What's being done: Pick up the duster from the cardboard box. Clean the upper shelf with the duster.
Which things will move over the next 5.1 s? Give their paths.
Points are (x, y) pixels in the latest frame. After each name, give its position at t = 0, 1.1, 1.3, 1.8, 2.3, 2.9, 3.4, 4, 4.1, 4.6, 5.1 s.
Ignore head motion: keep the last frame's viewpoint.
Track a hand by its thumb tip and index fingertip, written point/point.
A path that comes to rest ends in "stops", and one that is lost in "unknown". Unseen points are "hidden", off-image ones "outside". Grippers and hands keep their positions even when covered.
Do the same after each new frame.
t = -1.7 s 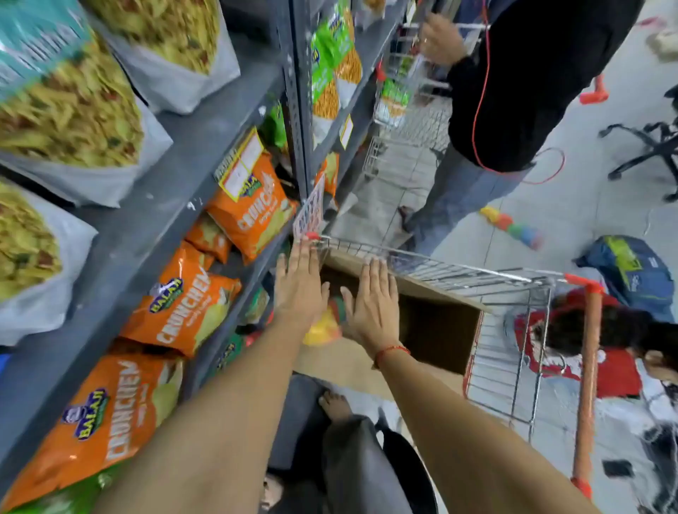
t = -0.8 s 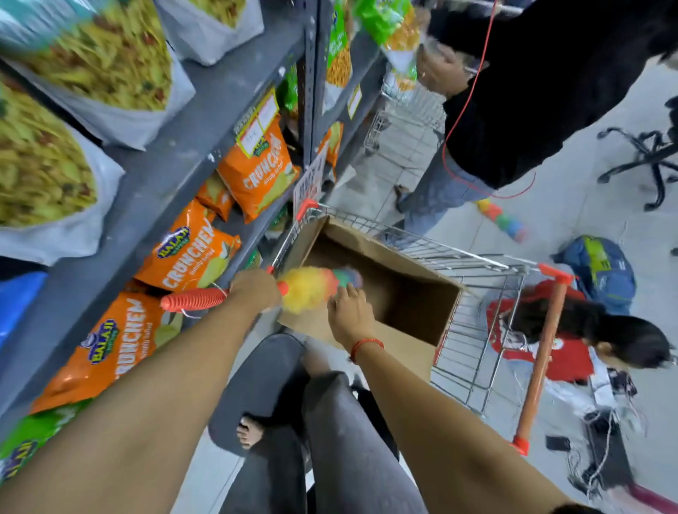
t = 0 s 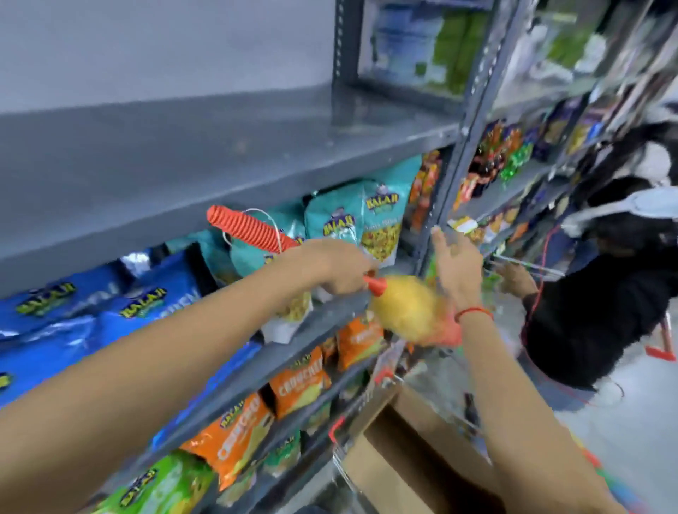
rainbow feather duster with red handle: (398, 303) (267, 78) (373, 122) (329, 86) (263, 86) (241, 131) (318, 129) outside (268, 71) outside (123, 123)
left hand: (366, 277)/(367, 275) (215, 113)/(230, 113) (322, 142)/(320, 144) (282, 120)/(269, 122) (229, 144)/(213, 138) (193, 173)/(188, 169) (260, 159)/(255, 164) (67, 84)/(34, 60) (190, 97)/(163, 84) outside (55, 158)/(64, 157)
right hand: (434, 227)/(449, 230) (410, 87)/(416, 90) (418, 78)/(416, 88) (389, 124)/(376, 136) (393, 123)/(379, 134) (391, 125)/(381, 137) (392, 122)/(386, 148) (390, 119)/(384, 147) (391, 121)/(386, 147) (394, 122)/(389, 148) (236, 109)/(242, 121)

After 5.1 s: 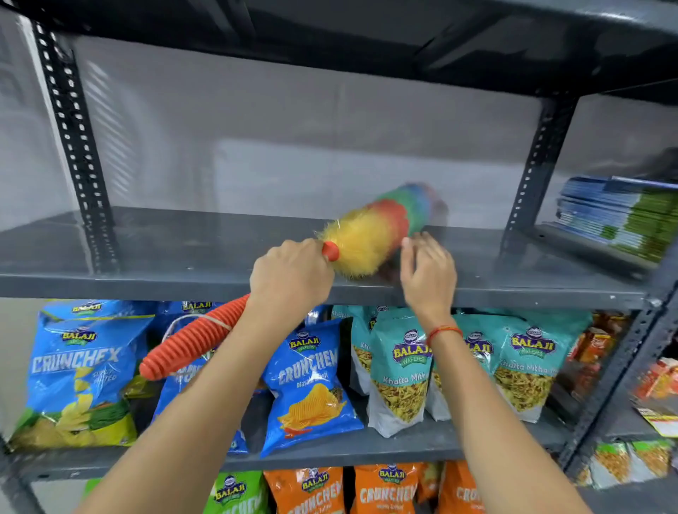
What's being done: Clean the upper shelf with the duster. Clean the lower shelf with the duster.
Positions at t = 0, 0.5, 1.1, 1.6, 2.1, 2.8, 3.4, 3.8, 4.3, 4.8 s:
rainbow feather duster with red handle: (354, 243) (202, 251) (134, 248) (44, 264) outside outside outside (28, 276) (286, 272) (486, 318)
left hand: (320, 249)/(320, 248) (175, 261)/(161, 264) (100, 262)/(103, 261) outside outside outside outside outside (272, 269)/(278, 269) (459, 304)/(466, 311)
right hand: (409, 240)/(412, 246) (366, 256)/(367, 281) (259, 259)/(272, 285) (260, 262)/(269, 288) (134, 298)/(173, 280) (130, 293)/(170, 277) (131, 295)/(170, 279) (133, 276)/(168, 267) (313, 222)/(324, 239) (493, 249)/(496, 260)

